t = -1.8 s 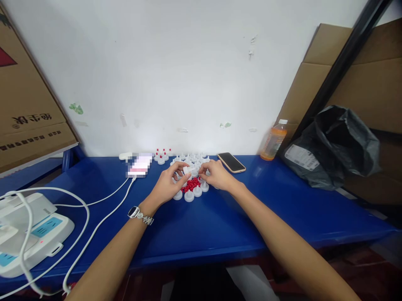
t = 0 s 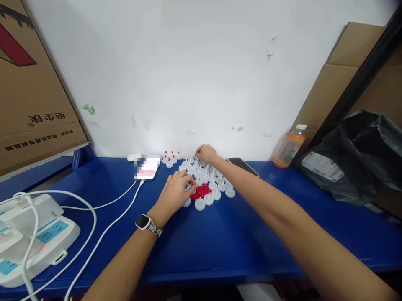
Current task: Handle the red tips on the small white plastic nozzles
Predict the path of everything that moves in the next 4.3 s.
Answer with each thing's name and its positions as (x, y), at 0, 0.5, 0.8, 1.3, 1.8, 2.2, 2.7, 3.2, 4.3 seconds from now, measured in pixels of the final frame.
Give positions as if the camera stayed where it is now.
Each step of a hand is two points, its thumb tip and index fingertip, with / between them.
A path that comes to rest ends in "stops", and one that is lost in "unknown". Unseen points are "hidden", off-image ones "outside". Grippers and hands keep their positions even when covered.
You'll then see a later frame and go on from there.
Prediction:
small white plastic nozzle: (178, 156) (178, 156) (178, 156) (179, 157) (178, 155) (192, 170) (201, 172) (189, 176) (183, 162)
left hand: (197, 185)/(194, 188) (193, 181)/(188, 186) (190, 182)/(188, 186) (187, 178)/(185, 182) (183, 174)/(183, 178) (196, 175)/(191, 163) (203, 176)/(202, 167) (195, 181)/(192, 171) (179, 176)/(182, 174)
right hand: (198, 154)/(197, 155) (197, 156)/(197, 156) (185, 152)/(188, 152) (181, 153)/(184, 150) (179, 153)/(180, 152) (195, 165)/(200, 169) (204, 160)/(211, 178) (205, 174)/(204, 176) (184, 155)/(184, 156)

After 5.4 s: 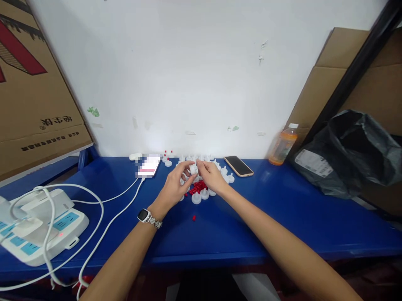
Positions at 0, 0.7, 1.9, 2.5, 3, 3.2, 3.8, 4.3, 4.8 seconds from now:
small white plastic nozzle: (193, 169) (184, 170) (194, 178) hidden hidden hidden hidden hidden hidden
small red tip: (194, 218) (194, 218) (194, 218) (192, 210) (197, 185) hidden hidden hidden hidden
left hand: (196, 175)/(195, 164) (188, 173)/(186, 167) (185, 175)/(187, 176) (187, 176)/(187, 178) (185, 176)/(186, 175) (185, 177)/(187, 178) (184, 177)/(186, 179) (185, 172)/(187, 167) (180, 166)/(186, 163)
right hand: (196, 160)/(202, 174) (197, 169)/(203, 177) (194, 173)/(192, 173) (191, 211)/(195, 212) (197, 188)/(199, 189) (193, 172)/(195, 170) (190, 172)/(189, 175) (194, 171)/(193, 170) (196, 169)/(195, 170)

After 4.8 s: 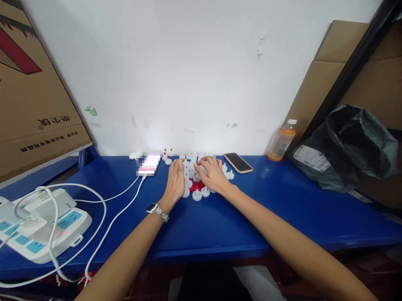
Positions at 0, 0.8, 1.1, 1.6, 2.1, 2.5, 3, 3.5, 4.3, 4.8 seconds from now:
small white plastic nozzle: (168, 161) (168, 161) (168, 161) (168, 157) (182, 158) (200, 165) (188, 163) (189, 162) hidden hidden
left hand: (180, 163)/(185, 161) (182, 167)/(185, 162) (179, 169)/(176, 175) (175, 180)/(171, 187) (180, 168)/(175, 153) (204, 172)/(207, 159) (190, 165)/(190, 161) (187, 169)/(186, 161) (166, 176)/(170, 166) (166, 165)/(161, 154)
right hand: (196, 167)/(195, 168) (199, 191)/(197, 189) (200, 181)/(201, 182) (168, 158)/(170, 155) (187, 151)/(190, 157) (203, 156)/(205, 170) (203, 167)/(210, 176) (194, 159)/(195, 160) (167, 157)/(169, 157) (167, 151)/(169, 153)

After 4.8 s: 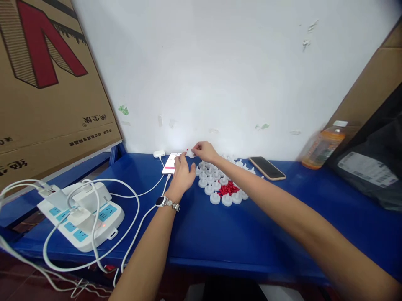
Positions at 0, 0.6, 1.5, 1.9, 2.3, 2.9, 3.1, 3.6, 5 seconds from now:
small white plastic nozzle: (190, 154) (228, 167) (214, 156) (212, 160) hidden hidden hidden hidden hidden
small white plastic nozzle: (195, 153) (195, 153) (195, 153) (195, 153) (195, 153) (199, 152) (201, 152) (234, 169) (219, 159)
left hand: (193, 164)/(188, 153) (233, 171)/(231, 164) (207, 169)/(203, 161) (209, 171)/(205, 167) (209, 172)/(205, 168) (200, 167)/(200, 164) (201, 164)/(199, 160) (234, 174)/(230, 161) (217, 168)/(212, 160)
right hand: (193, 150)/(194, 153) (233, 157)/(238, 173) (214, 149)/(212, 149) (215, 157)/(213, 158) (213, 158)/(212, 158) unknown

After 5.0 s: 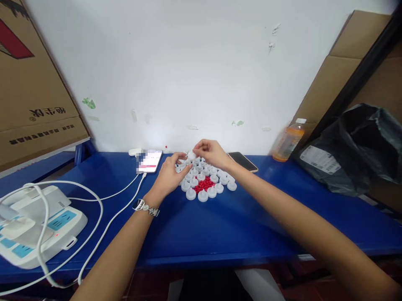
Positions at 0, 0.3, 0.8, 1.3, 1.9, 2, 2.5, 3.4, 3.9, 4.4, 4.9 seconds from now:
small white plastic nozzle: (166, 150) (166, 150) (166, 150) (166, 150) (164, 150) (166, 150) (201, 162) (203, 164) (205, 164) (192, 161) (200, 164)
small red tip: (166, 146) (166, 146) (166, 146) (166, 146) hidden hidden hidden hidden hidden (206, 173) hidden
left hand: (191, 165)/(187, 157) (183, 167)/(179, 162) (186, 168)/(180, 164) (187, 169)/(180, 165) (169, 167)/(168, 163) (172, 165)/(169, 162) (203, 168)/(200, 157) (204, 163)/(203, 165) (205, 166)/(203, 168) (195, 165)/(192, 162) (204, 170)/(201, 162)
right hand: (194, 150)/(196, 151) (196, 148)/(194, 148) (194, 152)/(192, 153) (190, 154)/(190, 153) (166, 147)/(169, 147) (168, 147)/(170, 147) (204, 157)/(209, 169) (209, 157)/(213, 174) (210, 158)/(213, 174) (207, 171)/(212, 175) (207, 164)/(206, 166)

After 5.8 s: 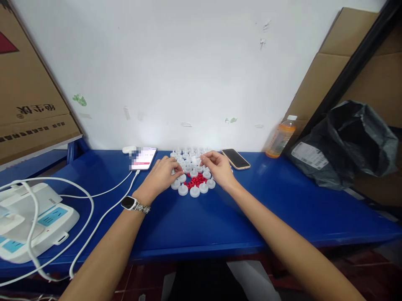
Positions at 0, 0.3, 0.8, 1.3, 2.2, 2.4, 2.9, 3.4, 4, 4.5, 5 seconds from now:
small white plastic nozzle: (196, 161) (194, 163) (188, 170) (182, 177) hidden hidden hidden hidden hidden hidden hidden
left hand: (186, 171)/(182, 174) (183, 171)/(183, 174) (179, 169)/(179, 172) (176, 168)/(177, 170) (184, 170)/(183, 171) (185, 170)/(185, 171) (174, 168)/(173, 169) (184, 180)/(183, 181) (187, 188)/(185, 190) (191, 182)/(187, 182) (194, 183)/(188, 188)
right hand: (201, 156)/(202, 160) (199, 158)/(200, 161) (194, 167)/(190, 168) (186, 171)/(181, 170) (187, 179)/(188, 179) (189, 178)/(189, 179) (186, 177)/(185, 178) (195, 189)/(194, 186) (197, 185)/(197, 183) (208, 186)/(205, 184) (206, 183)/(203, 181)

